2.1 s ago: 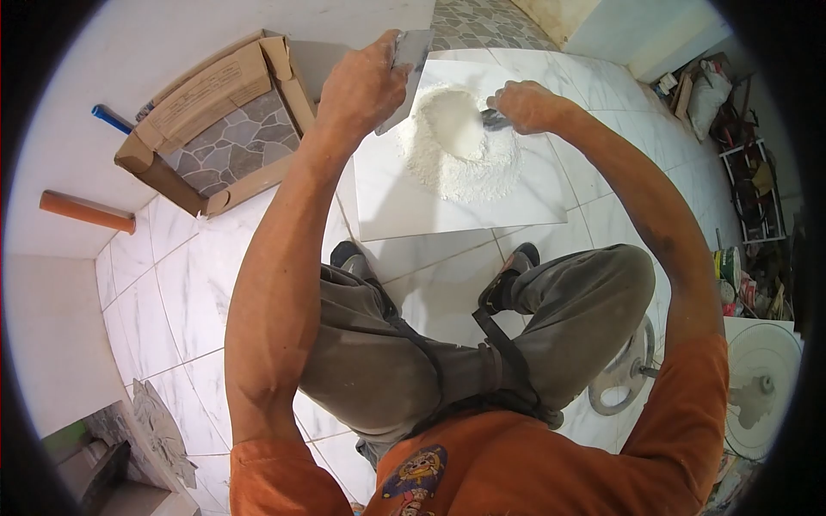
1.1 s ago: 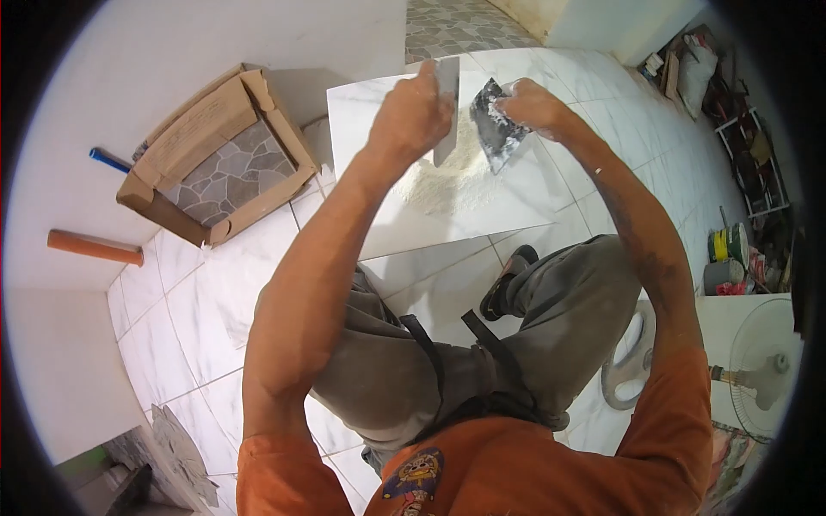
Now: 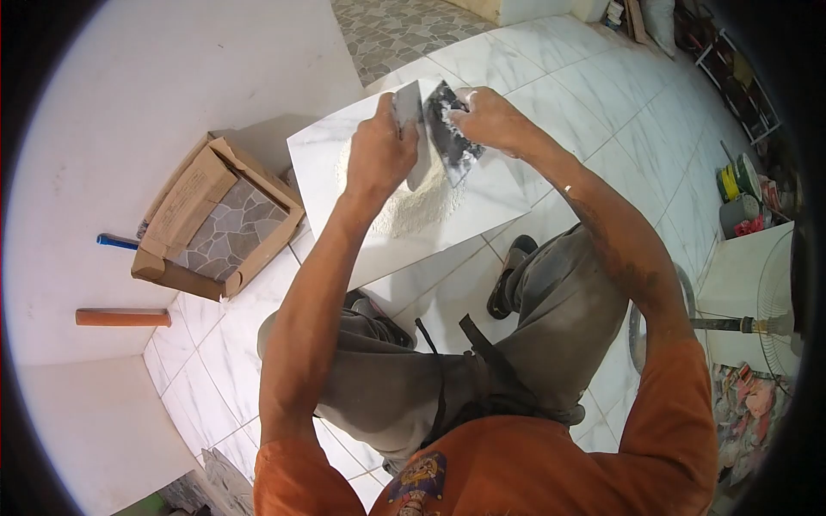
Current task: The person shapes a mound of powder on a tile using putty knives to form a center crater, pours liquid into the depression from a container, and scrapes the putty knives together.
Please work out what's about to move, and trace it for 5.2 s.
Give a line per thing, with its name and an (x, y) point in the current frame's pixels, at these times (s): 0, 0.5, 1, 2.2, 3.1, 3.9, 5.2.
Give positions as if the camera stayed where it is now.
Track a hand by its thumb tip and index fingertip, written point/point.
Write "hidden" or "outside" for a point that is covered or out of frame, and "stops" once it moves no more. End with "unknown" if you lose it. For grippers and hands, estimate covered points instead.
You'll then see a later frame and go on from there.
light gray putty knife: (412, 123) (393, 130) (391, 133) (372, 134) (377, 160) (365, 157) (311, 127)
dark plaster-stained putty knife: (450, 133) (437, 144) (408, 123) (447, 142) (438, 122) (463, 145) (436, 85)
left hand: (412, 123)/(389, 100) (391, 123)/(374, 107) (386, 120)/(367, 106) (371, 140)/(346, 121) (359, 178)/(369, 164) (347, 177)/(357, 160) (300, 147)/(314, 125)
right hand: (453, 116)/(457, 115) (432, 125)/(436, 115) (414, 130)/(418, 131) (444, 123)/(450, 114) (464, 143)/(447, 134) (462, 106)/(455, 114) (455, 92)/(440, 85)

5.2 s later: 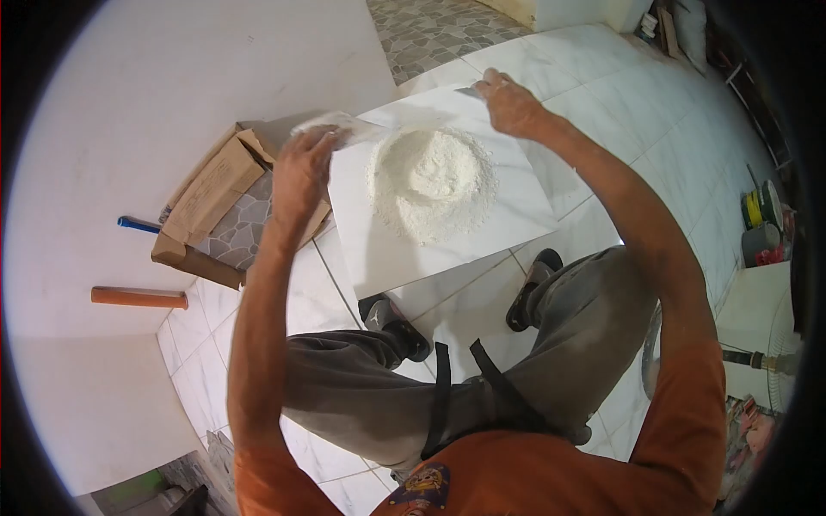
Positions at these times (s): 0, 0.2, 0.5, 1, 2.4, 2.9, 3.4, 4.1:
light gray putty knife: (342, 129) (311, 132) (326, 143) (329, 145) (330, 138) stops
dark plaster-stained putty knife: (472, 93) (476, 84) (499, 84) (470, 95) (512, 92) (486, 110) stops
dark can with yellow label: hidden (472, 383) (472, 383) (472, 383) (330, 392) (338, 392) (290, 373) (330, 185)
left hand: (330, 150)/(346, 129) (305, 154)/(323, 133) (302, 166)/(330, 144) (306, 180)/(329, 142) (316, 394)/(300, 393) (332, 407)/(330, 410) (276, 385)/(269, 377) (295, 174)/(308, 131)
right hand: (491, 103)/(477, 94) (482, 84)/(482, 77) (496, 64)/(506, 64) (463, 79)/(469, 70) (512, 73)/(512, 75) (485, 63)/(484, 50) (510, 161)/(505, 143) (524, 179)/(520, 164)

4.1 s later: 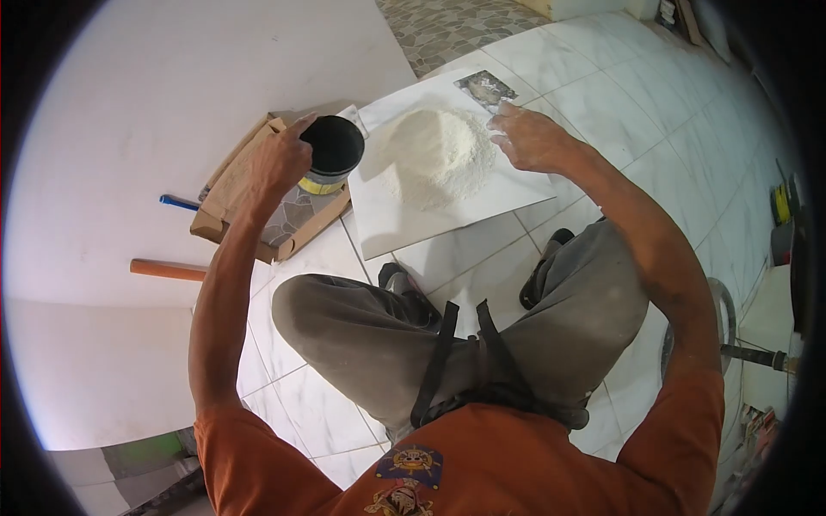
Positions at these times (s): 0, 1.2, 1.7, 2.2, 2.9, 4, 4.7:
dark can with yellow label: (329, 154) (388, 129) (390, 123) (387, 120) (382, 114) (379, 109) (352, 93)
left hand: (301, 145)/(311, 112) (368, 112)/(390, 90) (373, 105)/(393, 86) (370, 102)/(387, 85) (365, 97)/(380, 81) (365, 92)/(372, 85) (376, 86)/(396, 65)

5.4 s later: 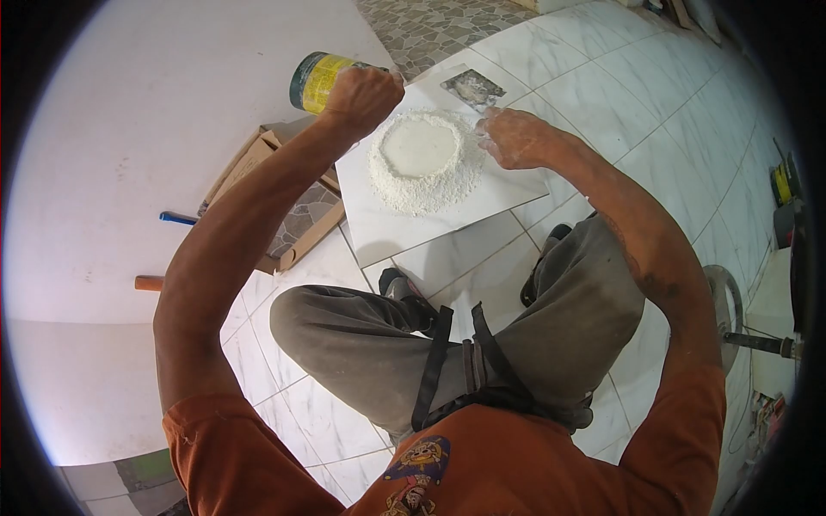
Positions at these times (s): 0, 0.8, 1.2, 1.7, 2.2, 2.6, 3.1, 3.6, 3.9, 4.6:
dark can with yellow label: (333, 85) (284, 173) (302, 256) (331, 275) (328, 280) stops
left hand: (374, 91)/(394, 67) (257, 166)/(254, 148) (280, 257)/(284, 248) (331, 297)/(332, 292) (334, 298)/(336, 297) (305, 296)/(309, 297) (262, 190)/(268, 191) (306, 190)/(307, 191) (310, 181)/(311, 183) (321, 160)/(322, 171)
right hand: (486, 148)/(486, 133) (493, 141)/(497, 132) (499, 144)/(499, 135) (501, 141)/(504, 134) (496, 142)/(500, 132) (504, 113)/(511, 106) (502, 84)/(519, 87) (499, 88)/(519, 88) (500, 90)/(521, 92) (490, 88)/(516, 92)

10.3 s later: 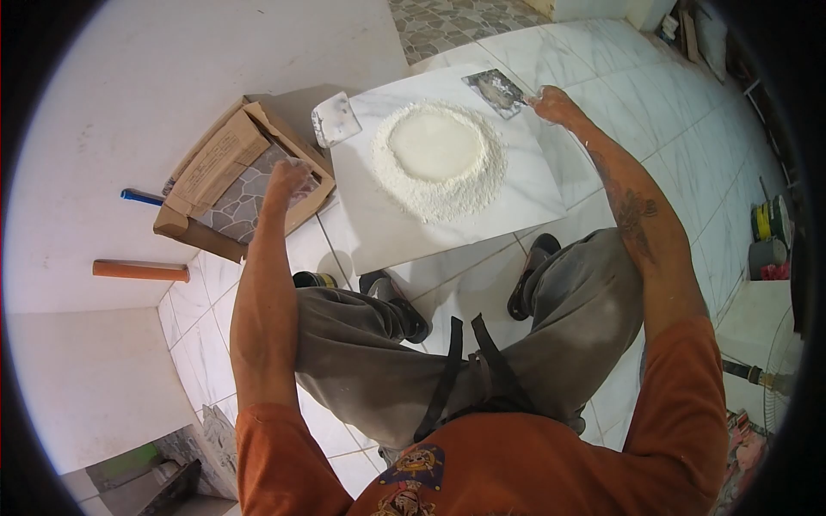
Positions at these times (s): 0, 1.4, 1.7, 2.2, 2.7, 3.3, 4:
dark plaster-stained putty knife: (497, 93) (534, 136) (531, 159) (518, 161) (513, 146) (503, 124) (502, 123)
right hand: (524, 97)/(542, 101) (550, 139)/(550, 135) (552, 159)/(553, 159) (527, 155)/(525, 158) (515, 136)/(512, 138) (507, 111)/(506, 114) (502, 106)/(504, 114)

